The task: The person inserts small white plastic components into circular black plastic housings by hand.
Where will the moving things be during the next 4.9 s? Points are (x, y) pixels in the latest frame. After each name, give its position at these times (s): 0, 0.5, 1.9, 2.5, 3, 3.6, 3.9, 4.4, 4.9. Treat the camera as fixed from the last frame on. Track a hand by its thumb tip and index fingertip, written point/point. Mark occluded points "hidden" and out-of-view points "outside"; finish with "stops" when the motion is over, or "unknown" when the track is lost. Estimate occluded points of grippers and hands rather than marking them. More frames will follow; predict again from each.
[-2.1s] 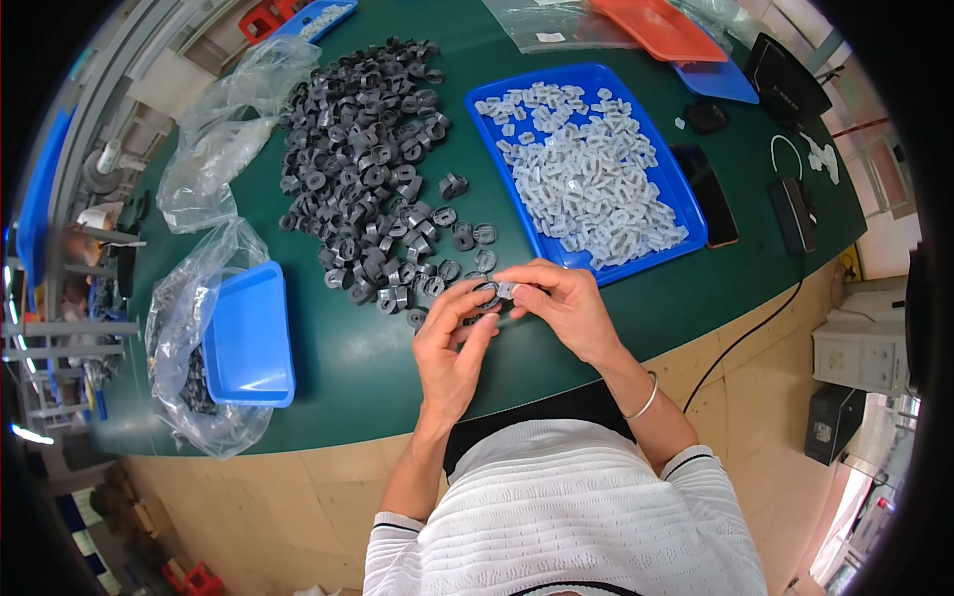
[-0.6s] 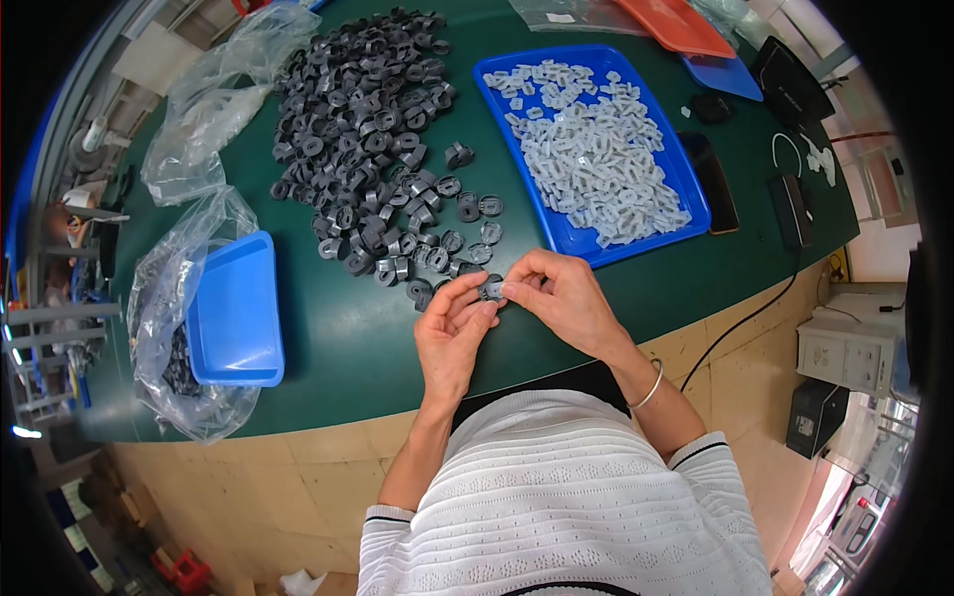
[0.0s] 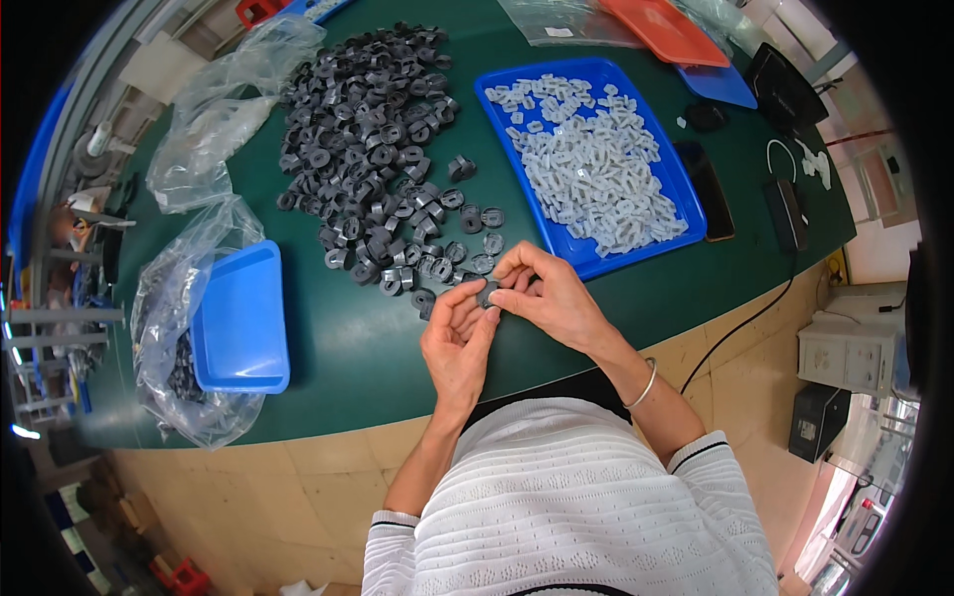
black circular housing: (487, 295) (488, 301) (505, 324) (505, 330) (489, 333) (471, 336) (463, 338) (479, 361) hidden
black circular housing: hidden hidden (480, 308) (480, 308) (480, 308) (482, 333) (493, 329) (498, 326) (500, 325)
small white plastic insert: hidden hidden hidden hidden hidden (537, 293) (513, 322) (505, 324) (501, 326)
left hand: (494, 313)/(477, 283) (493, 312)/(482, 286) (500, 331)/(506, 327) (503, 339)/(511, 332) (456, 342)/(453, 348) (495, 330)/(473, 322) (498, 324)/(497, 317) (482, 326)/(490, 307) (494, 331)/(496, 312)
right hand: (496, 297)/(498, 288) (503, 308)/(498, 293) (514, 322)/(515, 322) (508, 339)/(517, 323) (585, 237)/(585, 227) (548, 293)/(544, 291) (523, 320)/(521, 315) (515, 325)/(521, 324) (510, 331)/(517, 328)

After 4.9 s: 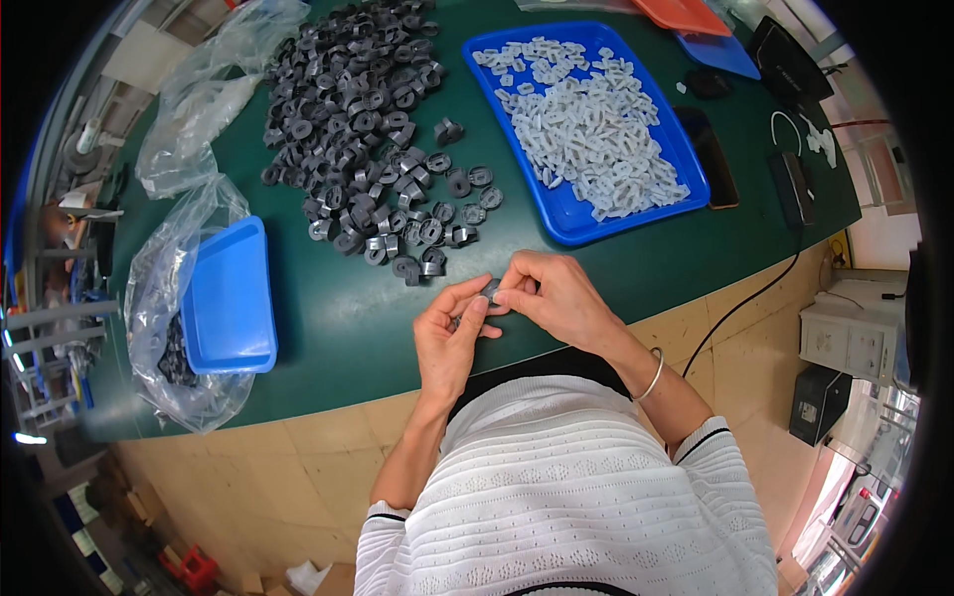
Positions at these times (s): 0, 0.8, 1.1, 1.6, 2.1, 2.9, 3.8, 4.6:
black circular housing: (492, 292) (498, 302) (499, 323) (501, 335) (504, 336) (510, 319) (541, 290) (538, 316)
left hand: (485, 299)/(488, 279) (492, 303)/(485, 284) (502, 321)/(498, 299) (498, 336)/(500, 320) (499, 340)/(509, 308) (504, 335)/(503, 308) (515, 289)/(524, 299) (531, 316)/(519, 332)
right hand: (503, 299)/(510, 296) (510, 320)/(499, 292) (511, 339)/(501, 313) (513, 350)/(505, 329) (515, 353)/(501, 328) (512, 319)/(510, 312) (547, 306)/(540, 288) (538, 327)/(538, 313)

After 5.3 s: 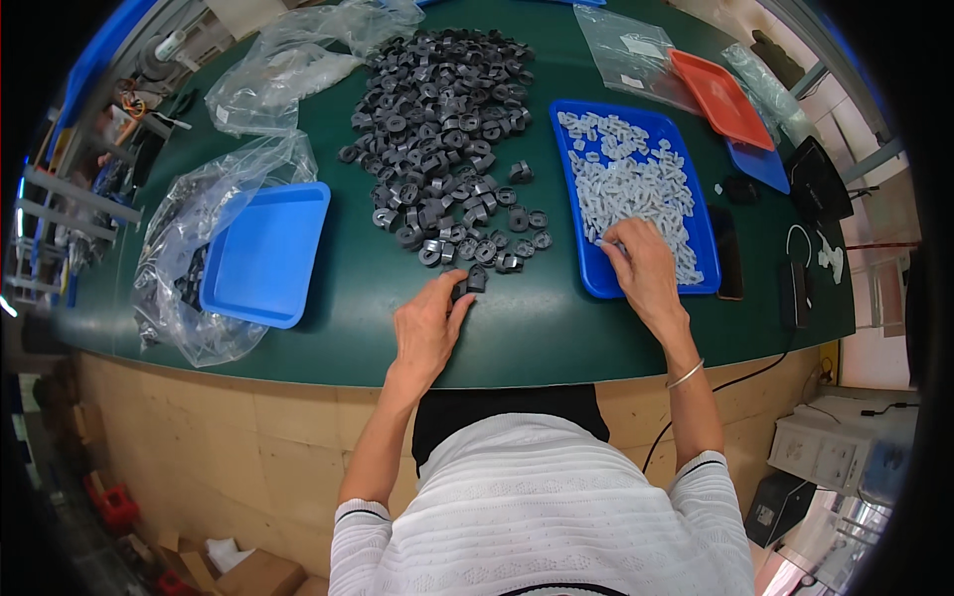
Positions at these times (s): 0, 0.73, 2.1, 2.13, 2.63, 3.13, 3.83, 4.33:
black circular housing: hidden hidden hidden hidden (561, 339) (563, 345) (540, 349) (535, 342)
small white plastic insert: hidden hidden hidden hidden hidden (588, 345) (548, 341) (542, 343)
left hand: (471, 300)/(461, 282) (462, 309)/(465, 293) (492, 326)/(489, 304) (488, 325)/(486, 302) (513, 336)/(525, 323) (552, 358)/(563, 324) (532, 351)/(536, 329) (524, 349)/(529, 322)
right hand: (604, 251)/(606, 243) (496, 321)/(501, 317) (548, 342)/(551, 336) (548, 340)/(552, 334) (576, 355)/(577, 351) (594, 350)/(597, 347) (559, 345)/(562, 335) (554, 348)/(560, 344)

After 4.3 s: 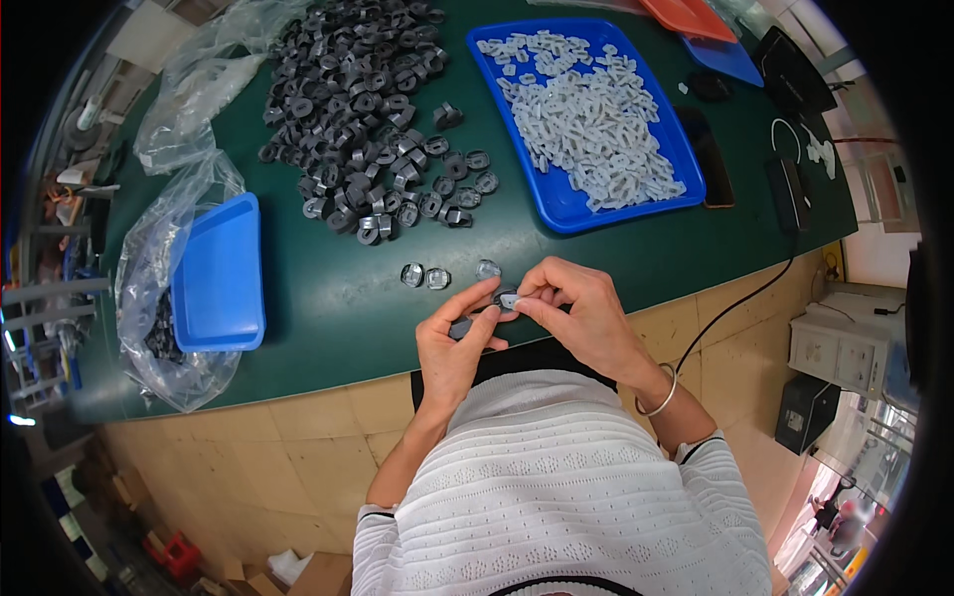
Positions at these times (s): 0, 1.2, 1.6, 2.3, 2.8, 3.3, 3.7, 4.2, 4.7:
black circular housing: (504, 299) (505, 299) (500, 304) (503, 323) (507, 319) (505, 311) (496, 302) (457, 298) (203, 277)
left hand: (493, 311)/(492, 279) (501, 316)/(494, 290) (489, 305)/(482, 284) (505, 326)/(505, 311) (505, 314)/(505, 303) (497, 326)/(495, 307) (481, 299)/(485, 311) (434, 294)/(437, 290) (208, 290)/(196, 282)
right hand: (524, 304)/(530, 298) (508, 303)/(509, 293) (509, 321)/(498, 286) (512, 341)/(505, 320) (513, 334)/(505, 314) (511, 321)/(504, 301) (506, 307)/(498, 286) (527, 281)/(522, 264) (584, 191)/(581, 186)

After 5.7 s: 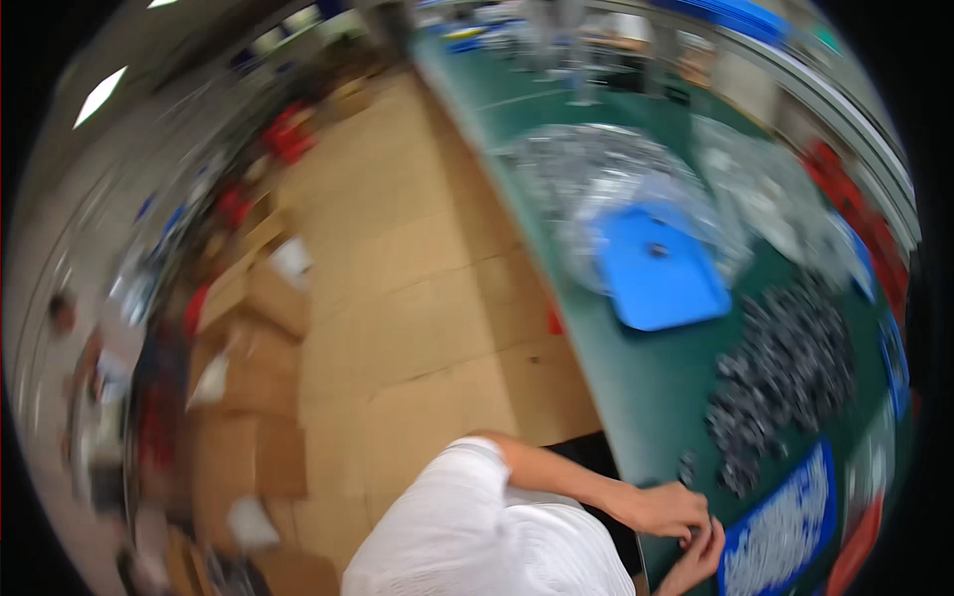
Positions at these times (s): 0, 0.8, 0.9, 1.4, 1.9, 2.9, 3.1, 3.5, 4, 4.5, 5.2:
left hand: (683, 534)/(699, 527) (665, 500)/(682, 514) (665, 496)/(684, 509) (682, 495)/(693, 498) (686, 505)/(692, 507) (697, 502)/(693, 507) (691, 504)/(688, 507) (676, 501)/(689, 498) (680, 514)/(695, 510) stops
right hand: (707, 524)/(711, 516) (690, 525)/(692, 523) (690, 521)/(692, 520) (693, 517)/(698, 515) (692, 516)/(693, 513) (689, 513)/(690, 508) (693, 510)/(694, 507) (695, 520)/(694, 520) (697, 528)/(693, 529) (692, 528)/(686, 532) (686, 521)/(682, 527)

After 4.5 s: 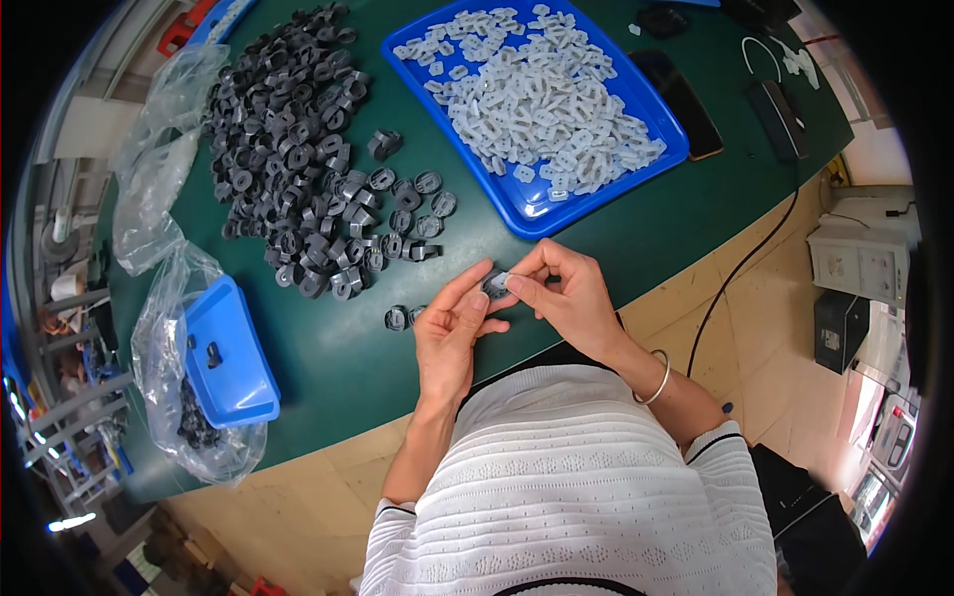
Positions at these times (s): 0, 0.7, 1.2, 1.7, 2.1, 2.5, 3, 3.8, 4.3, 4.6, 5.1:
black circular housing: (496, 286) (493, 283) (499, 284) (496, 281) (502, 289) (511, 309) (513, 320) (501, 304) (494, 323) hidden hidden
black circular housing: (419, 314) (419, 314) (419, 314) (419, 314) (419, 314) (419, 314) (419, 314) (419, 314) (419, 314) (419, 314) (441, 323)
small white plastic insert: (501, 280) (493, 283) hidden hidden hidden (512, 307) (513, 318) hidden hidden hidden hidden
left hand: (483, 293)/(484, 264) (488, 298)/(483, 267) (497, 301)/(484, 268) (493, 299)/(483, 268) (495, 303)/(489, 272) (507, 305)/(506, 276) (507, 316)/(514, 288) (501, 319)/(506, 302) (489, 328)/(498, 324) (412, 361)/(418, 353) (460, 328)/(438, 309)
right hand: (510, 282)/(519, 284) (501, 288)/(511, 287) (501, 291)/(498, 276) (500, 284)/(499, 277) (511, 296)/(510, 281) (524, 324)/(508, 293) (524, 335)/(515, 308) (519, 314)/(509, 296) (517, 318)/(516, 303) (545, 176)/(532, 163) (504, 305)/(495, 294)

